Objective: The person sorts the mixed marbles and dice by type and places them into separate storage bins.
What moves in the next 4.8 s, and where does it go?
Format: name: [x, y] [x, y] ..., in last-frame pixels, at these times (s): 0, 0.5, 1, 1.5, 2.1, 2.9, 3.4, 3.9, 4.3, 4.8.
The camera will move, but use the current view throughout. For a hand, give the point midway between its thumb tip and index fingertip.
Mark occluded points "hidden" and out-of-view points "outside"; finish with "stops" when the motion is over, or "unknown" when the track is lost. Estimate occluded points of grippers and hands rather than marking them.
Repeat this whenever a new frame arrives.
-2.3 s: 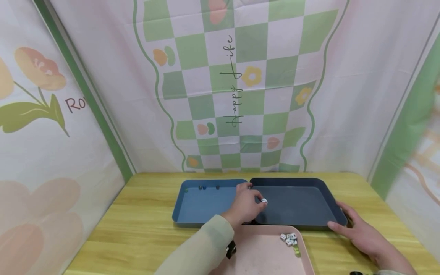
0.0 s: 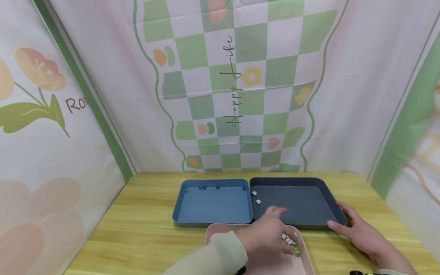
left hand: [305, 247] [308, 256] [309, 256] [307, 257] [311, 262] outside outside outside outside outside

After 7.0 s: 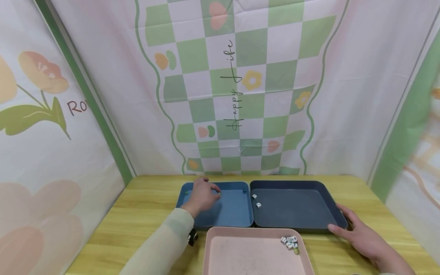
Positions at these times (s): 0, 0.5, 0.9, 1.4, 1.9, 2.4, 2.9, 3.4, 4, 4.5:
yellow-green glass marble: [220, 194] [197, 188] [189, 192] stops
left hand: [229, 194] [207, 188] [200, 185] [200, 184] [204, 185] [235, 189] [274, 216] [292, 238] [295, 242] [294, 246]

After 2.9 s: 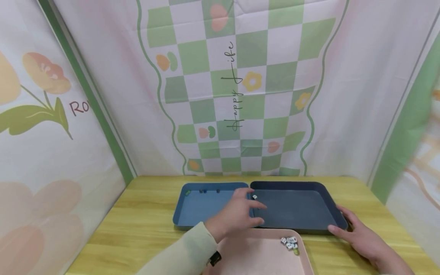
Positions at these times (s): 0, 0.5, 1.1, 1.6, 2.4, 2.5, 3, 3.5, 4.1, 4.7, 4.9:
white die: [284, 241] [284, 241] [284, 241] [282, 244] [279, 246] [281, 245] [273, 218] [265, 202] [268, 206] stops
left hand: [274, 216] [292, 239] [295, 243] [293, 247] [291, 247] [292, 245] [283, 220] [276, 203] [275, 192] [284, 202] [288, 210]

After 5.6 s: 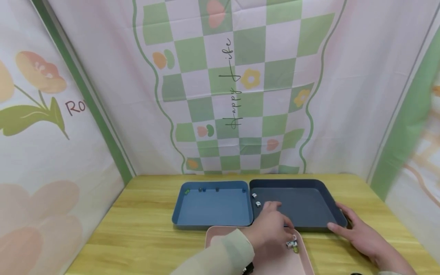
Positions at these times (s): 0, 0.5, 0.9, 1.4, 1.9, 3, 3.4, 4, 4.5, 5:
white die: [294, 238] [294, 237] [294, 240] [294, 239] [295, 240] [292, 230] [278, 206] [263, 197] [261, 195] [264, 202]
left hand: [304, 236] [304, 240] [305, 242] [305, 240] [307, 241] [302, 231] [286, 209] [273, 197] [271, 195] [271, 189]

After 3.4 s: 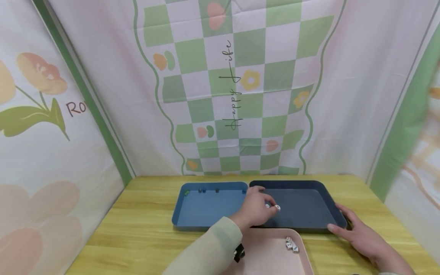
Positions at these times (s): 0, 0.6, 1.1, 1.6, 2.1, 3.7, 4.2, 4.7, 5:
white die: [278, 207] [263, 197] [261, 196] [264, 203] stops
left hand: [286, 210] [273, 198] [271, 196] [271, 190] [275, 200] outside outside stops

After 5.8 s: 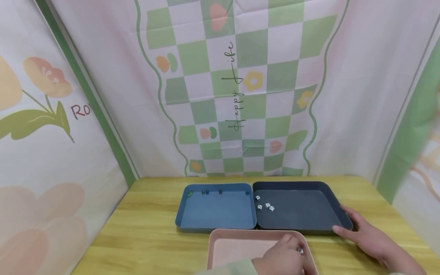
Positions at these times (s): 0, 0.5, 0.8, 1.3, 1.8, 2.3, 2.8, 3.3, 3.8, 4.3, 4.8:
yellow-green glass marble: hidden hidden [286, 238] [246, 208] [205, 196] [193, 196] stops

